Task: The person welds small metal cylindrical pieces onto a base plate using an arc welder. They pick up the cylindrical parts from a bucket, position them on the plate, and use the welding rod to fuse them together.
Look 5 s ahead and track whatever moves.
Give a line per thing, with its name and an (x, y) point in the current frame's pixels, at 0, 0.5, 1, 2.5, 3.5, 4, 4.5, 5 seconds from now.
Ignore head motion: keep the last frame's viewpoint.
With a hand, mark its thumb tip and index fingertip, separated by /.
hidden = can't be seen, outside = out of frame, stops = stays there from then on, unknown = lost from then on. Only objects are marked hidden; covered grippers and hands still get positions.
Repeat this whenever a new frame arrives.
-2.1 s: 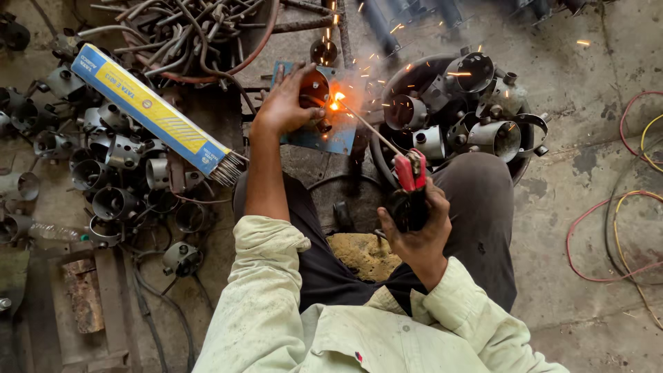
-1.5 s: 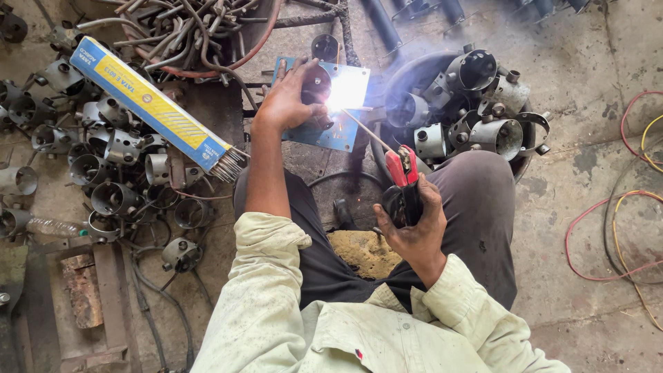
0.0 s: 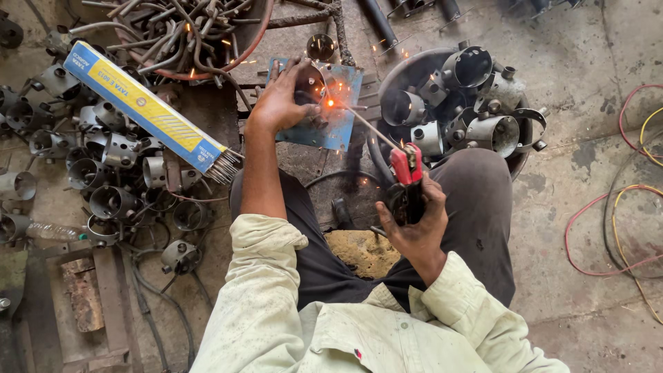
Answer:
red and black electrode holder with welding rod: (408, 174) (400, 174) (411, 177) (465, 121) (401, 149) (403, 147) (399, 146) (397, 147)
left hand: (318, 116)/(306, 59) (319, 115)/(310, 58) (318, 116)/(307, 60) (314, 110)/(285, 50) (311, 114)/(270, 55) (295, 111)/(274, 52) (311, 114)/(271, 54) (307, 115)/(271, 55)
right hand: (379, 204)/(419, 183) (372, 205)/(412, 178) (378, 206)/(422, 185) (424, 152)/(468, 137) (378, 183)/(415, 148) stops

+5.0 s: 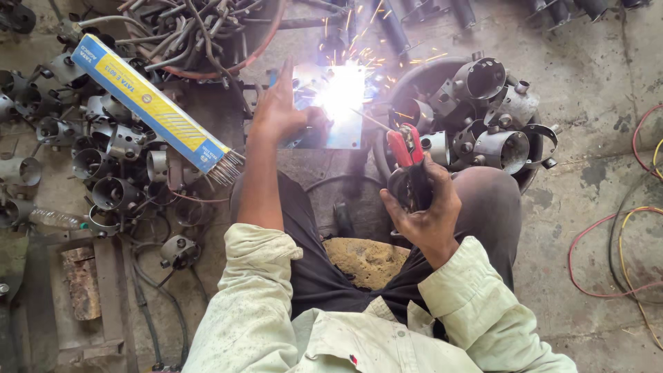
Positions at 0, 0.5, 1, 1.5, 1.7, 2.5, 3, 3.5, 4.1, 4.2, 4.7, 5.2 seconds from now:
red and black electrode holder with welding rod: (407, 156) (419, 158) (412, 155) (408, 154) (407, 155) (413, 155) (409, 153) (418, 156) (409, 153) (409, 153) (430, 148) (449, 138)
left hand: (316, 116)/(283, 54) (314, 114)/(286, 51) (320, 115)/(283, 52) (321, 115)/(283, 51) (319, 115)/(284, 52) (321, 113)/(282, 49) (320, 116)/(283, 54) (321, 113)/(284, 51) (318, 113)/(284, 52) (316, 111)/(285, 49) (319, 113)/(284, 49) (295, 80)/(254, 51)
right hand: (384, 191)/(423, 159) (390, 185)/(424, 155) (387, 188)/(427, 156) (384, 187)/(423, 155) (382, 188)/(421, 155) (387, 187)/(427, 156) (384, 187)/(423, 157) (389, 184)/(421, 154) (385, 185)/(424, 156) (384, 185)/(421, 155) (399, 179)/(444, 150) (414, 168)/(460, 144)

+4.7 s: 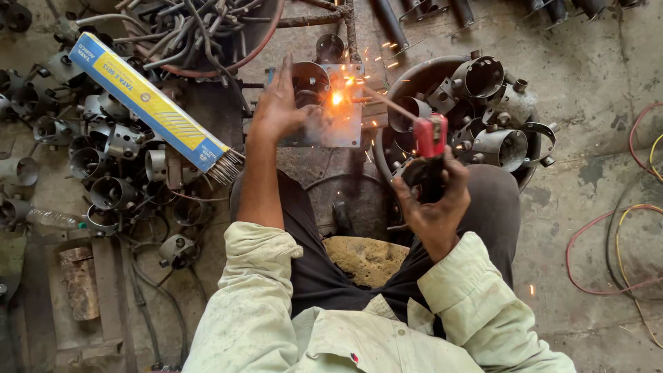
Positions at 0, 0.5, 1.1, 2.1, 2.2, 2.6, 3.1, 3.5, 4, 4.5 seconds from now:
red and black electrode holder with welding rod: (429, 148) (447, 138) (458, 138) (487, 147) (482, 144) (477, 142) (494, 144) (511, 142) (505, 142) (505, 146)
steel cylindrical collar with nuts: (310, 88) (300, 91) (298, 87) (189, 89) (131, 132) (135, 273) (54, 186) hidden hidden hidden
bent steel rod: hidden hidden (199, 59) (199, 59) (199, 59) (199, 59) (199, 59) (205, 44) (303, 83) (327, 101)
left hand: (319, 114)/(284, 50) (294, 80)/(254, 52) (315, 109)/(272, 55) (178, 93)/(146, 83) (116, 146)/(113, 134) (109, 285)/(131, 270) (79, 190)/(68, 178) (225, 60)/(210, 62) (276, 88)/(283, 74) (293, 104)/(306, 89)
right hand: (398, 178)/(443, 150) (413, 168)/(458, 144) (422, 166)/(467, 146) (463, 161)/(498, 145) (460, 162)/(492, 150) (459, 158)/(486, 147) (475, 157)/(502, 145) (490, 155)/(520, 144) (486, 158)/(513, 145) (485, 160)/(513, 148)

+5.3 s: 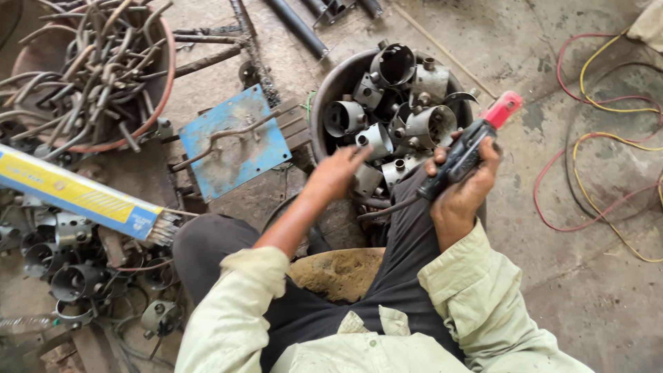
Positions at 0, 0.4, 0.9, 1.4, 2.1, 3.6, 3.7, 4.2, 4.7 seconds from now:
red and black electrode holder with welding rod: (480, 133) (476, 128) (455, 124) (439, 125) (434, 124) (430, 124) stops
steel cylindrical collar with nuts: (366, 179) (372, 173) (264, 141) (226, 148) (233, 153) (188, 107) (202, 113) (230, 137) (228, 136)
left hand: (346, 174)/(369, 148) (363, 176)/(376, 158) (235, 138)/(233, 126) (186, 145)/(193, 143) (208, 131)/(215, 124) (209, 138)/(172, 124) (218, 139)/(200, 129) (228, 167)/(224, 158) (235, 161)/(229, 154)
right hand: (494, 143)/(476, 133) (485, 140)/(469, 134) (463, 131)/(446, 126) (444, 135)/(431, 123) (442, 133)/(425, 126) (434, 134)/(422, 126) stops

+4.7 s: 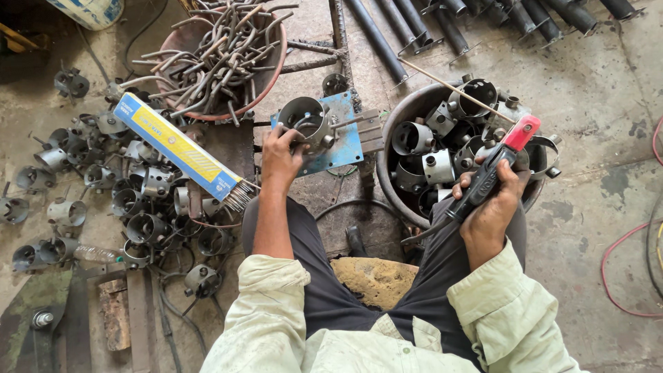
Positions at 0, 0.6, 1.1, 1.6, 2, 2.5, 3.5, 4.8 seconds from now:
red and black electrode holder with welding rod: (506, 153) (500, 155) (484, 157) (475, 155) (446, 160) (401, 164) (391, 164) (384, 165)
left hand: (304, 148)/(302, 140) (311, 148)/(276, 110) (316, 143)/(273, 110) (316, 138)/(268, 112) (312, 142)/(272, 110) (316, 141)/(271, 111) (318, 136)/(268, 108) (314, 132)/(267, 110)
right hand: (507, 163)/(503, 154) (499, 166)/(508, 152) (479, 169)/(485, 163) (472, 170)/(478, 163) (420, 182)/(457, 164) (377, 195)/(412, 165) (369, 194)/(402, 163) (364, 194)/(396, 163)

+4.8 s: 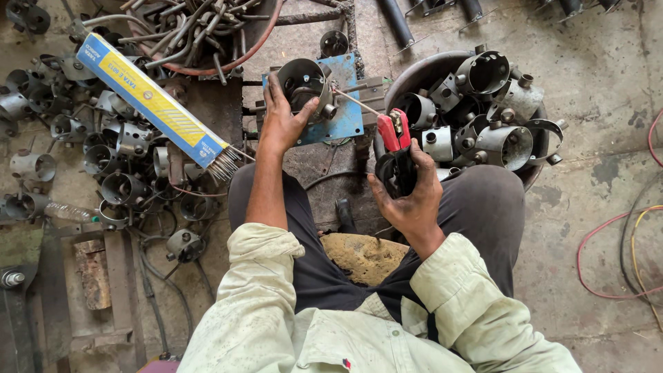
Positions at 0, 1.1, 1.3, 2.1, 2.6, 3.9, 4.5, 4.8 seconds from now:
red and black electrode holder with welding rod: (397, 146) (400, 142) (412, 146) (396, 148) (398, 147) (401, 145) (409, 144) (410, 143)

